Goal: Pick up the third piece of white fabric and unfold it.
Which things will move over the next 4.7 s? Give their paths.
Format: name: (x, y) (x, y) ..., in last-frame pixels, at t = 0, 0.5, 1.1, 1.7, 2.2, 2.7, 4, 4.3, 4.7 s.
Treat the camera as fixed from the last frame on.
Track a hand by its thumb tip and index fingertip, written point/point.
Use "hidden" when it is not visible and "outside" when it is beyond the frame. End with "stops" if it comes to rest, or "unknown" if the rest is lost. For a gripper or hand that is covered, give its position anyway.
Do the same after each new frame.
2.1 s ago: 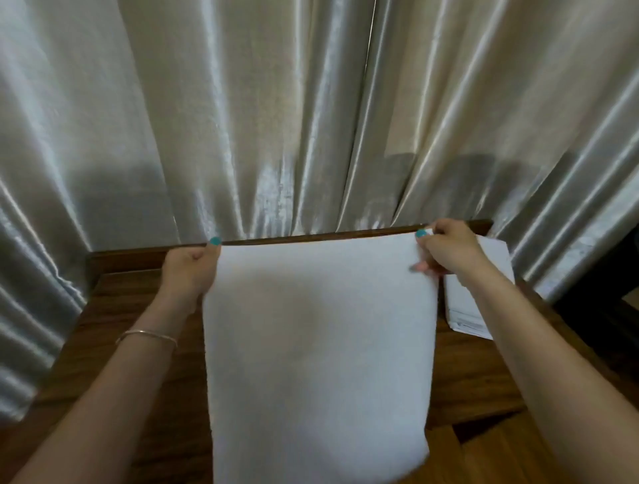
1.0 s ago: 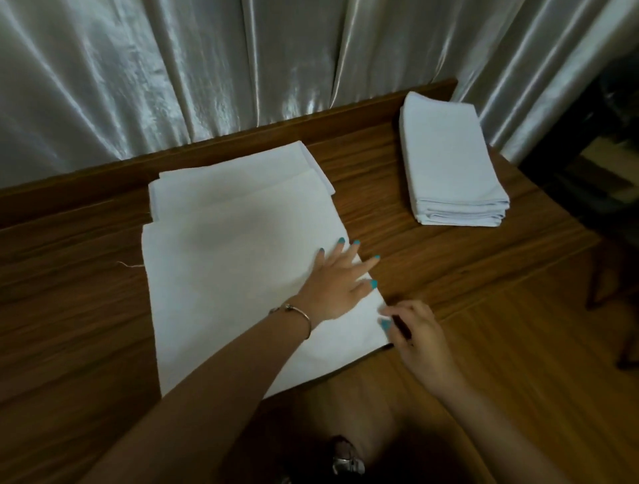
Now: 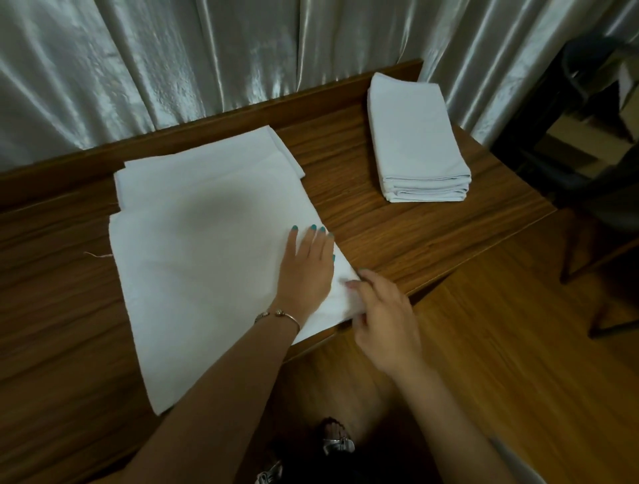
white cloth: (220, 264) (221, 265) (245, 272) (239, 254) (231, 250) (234, 267) stops
left hand: (331, 263)/(328, 236) (284, 245)/(285, 222) (181, 225)/(168, 200) (140, 182)/(118, 179) (121, 253)/(129, 227) (136, 345)/(166, 297) (206, 253)/(186, 229) (169, 251)/(150, 235) (168, 258)/(117, 272)
right hand: (351, 314)/(348, 279) (327, 264)/(325, 245) (274, 179)/(267, 142) (278, 139)/(281, 131) (303, 182)/(299, 175) (337, 254)/(320, 238) (267, 219)/(271, 193) (291, 205)/(303, 185) (290, 209)/(311, 198)

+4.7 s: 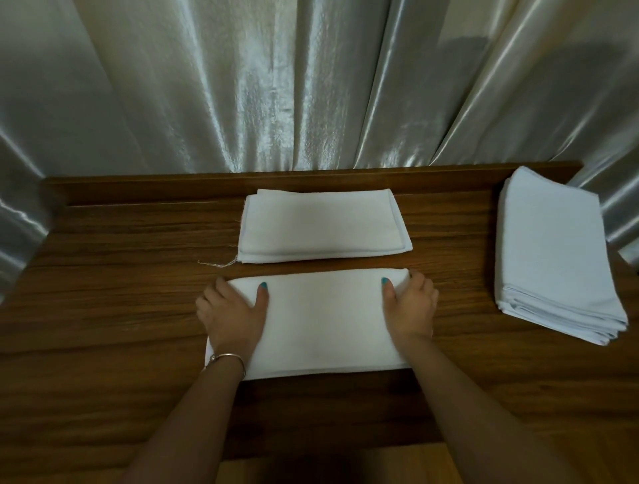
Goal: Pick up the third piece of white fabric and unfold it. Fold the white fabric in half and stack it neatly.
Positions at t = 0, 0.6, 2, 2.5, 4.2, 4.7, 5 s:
white cloth: (318, 321) (321, 318) (321, 214) (327, 218) (587, 229) (537, 257) (566, 247)
small stack of folded white cloths: (323, 226) (323, 226) (323, 226) (326, 233) (620, 216) (569, 244) (599, 232)
left hand: (264, 288)/(220, 284) (254, 301)/(228, 296) (296, 206)/(277, 185) (285, 205)/(240, 213) (604, 155)/(591, 150) (568, 172)/(573, 165) (575, 170)/(586, 160)
right hand: (388, 280)/(412, 275) (397, 292)/(398, 296) (352, 207)/(355, 186) (377, 210)/(406, 211) (602, 286)/(609, 283) unknown

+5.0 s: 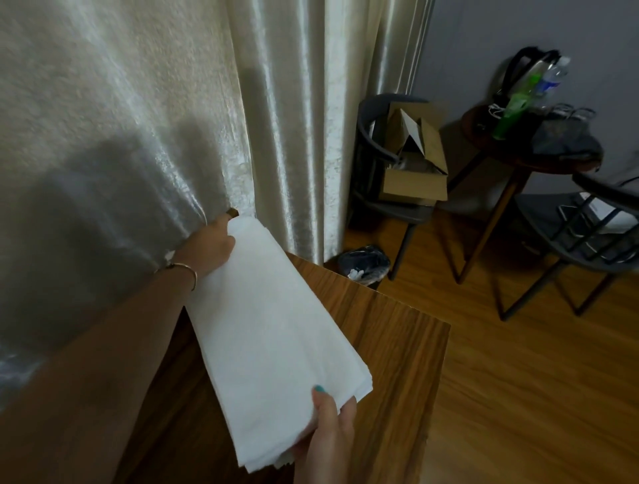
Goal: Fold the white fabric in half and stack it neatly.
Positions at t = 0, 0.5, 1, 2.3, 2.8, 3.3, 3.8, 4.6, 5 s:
white cloth: (275, 334) (258, 331) (260, 332) (281, 314) (286, 285) (290, 286) (298, 285) stops
tall stack of folded white cloths: hidden hidden hidden (289, 328) (300, 300) (304, 299) (310, 296) stops
left hand: (226, 236)/(228, 216) (268, 262)/(248, 231) (283, 268)/(259, 234) (263, 289)/(195, 290) (275, 269)/(209, 278) (280, 265)/(213, 276) (266, 246)/(203, 243) (261, 238)/(232, 220) (255, 242)/(229, 226)
right hand: (313, 390)/(335, 385) (278, 358)/(302, 307) (278, 360)/(303, 313) (301, 339)/(301, 273) (323, 301)/(302, 251) (327, 298)/(305, 247) (315, 276)/(297, 234) (291, 286)/(277, 245) (282, 286)/(274, 250)

